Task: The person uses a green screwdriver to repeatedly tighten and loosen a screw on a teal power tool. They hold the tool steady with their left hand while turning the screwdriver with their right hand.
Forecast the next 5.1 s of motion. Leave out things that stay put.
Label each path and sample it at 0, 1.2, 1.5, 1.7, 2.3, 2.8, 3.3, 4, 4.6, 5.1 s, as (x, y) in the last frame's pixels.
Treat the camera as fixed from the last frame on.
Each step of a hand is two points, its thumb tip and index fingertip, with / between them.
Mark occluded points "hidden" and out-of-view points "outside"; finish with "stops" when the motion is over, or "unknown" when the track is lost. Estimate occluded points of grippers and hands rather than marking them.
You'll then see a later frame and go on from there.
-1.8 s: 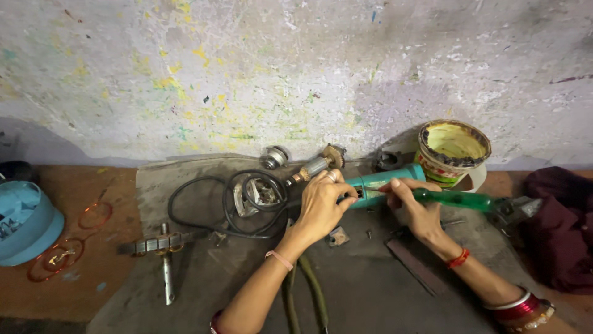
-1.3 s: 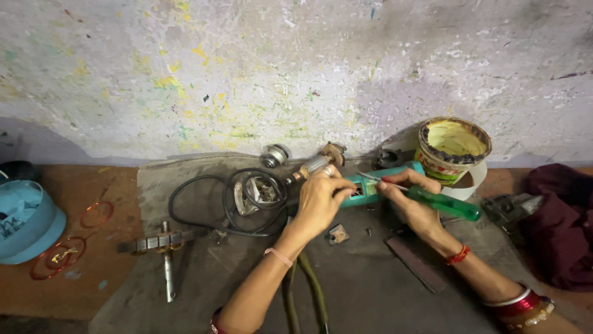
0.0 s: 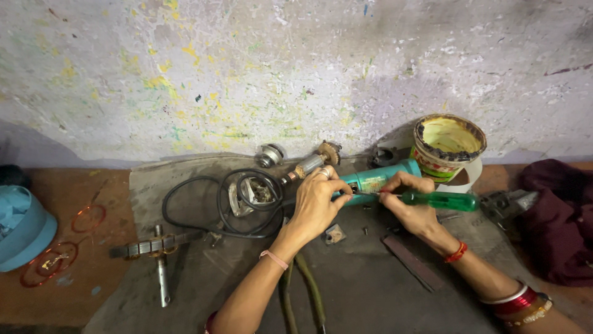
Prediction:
green-handled screwdriver: (422, 199) (409, 211) (417, 187) (416, 186) (419, 193) (425, 192) (425, 190) (374, 208) (434, 164) (418, 177)
left hand: (350, 200)/(348, 193) (348, 192)/(348, 187) (351, 192)/(349, 187) (351, 191)/(349, 187) (350, 191)/(347, 188) (343, 188)/(343, 180) (350, 193)/(342, 175) (345, 193)/(341, 178) (340, 198)/(346, 191) (338, 204)/(344, 194)
right hand: (383, 192)/(386, 192) (371, 194)/(380, 199) (380, 180)/(381, 191) (382, 179)/(382, 190) (381, 182)/(385, 194) (387, 180)/(388, 192) (388, 187)/(395, 201) (367, 235)/(385, 212) (431, 159)/(411, 175) (403, 172)/(394, 176)

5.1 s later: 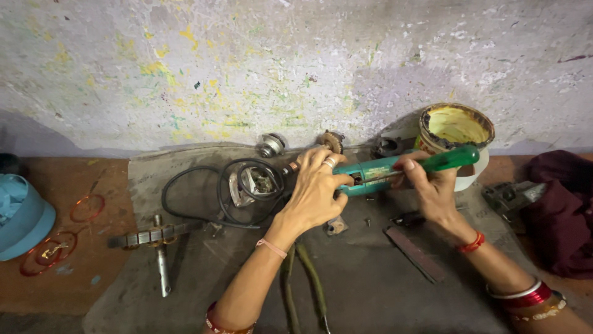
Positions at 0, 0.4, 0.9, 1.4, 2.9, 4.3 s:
green-handled screwdriver: (424, 166) (419, 164) (417, 161) (409, 181) (406, 178) (408, 175)
left hand: (341, 194)/(348, 183) (342, 196)/(349, 179) (342, 201)/(350, 184) (344, 201)/(352, 168) (344, 207)/(359, 170) (344, 208)/(358, 173)
right hand: (409, 161)/(400, 166) (405, 159)/(394, 165) (402, 157)/(393, 168) (387, 181)/(385, 181) (387, 177)/(382, 182) (392, 174)/(385, 180)

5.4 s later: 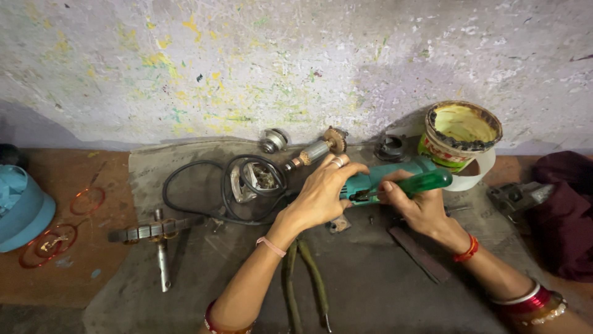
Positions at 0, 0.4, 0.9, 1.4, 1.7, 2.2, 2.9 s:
green-handled screwdriver: (408, 186) (407, 190) (430, 179) (410, 184) (423, 181) (409, 188) (409, 199)
right hand: (387, 184)/(382, 184) (384, 190)/(381, 188) (412, 172)/(403, 177) (389, 183)/(386, 186) (403, 175)/(396, 182) (389, 187)/(385, 188) (384, 196)/(384, 196)

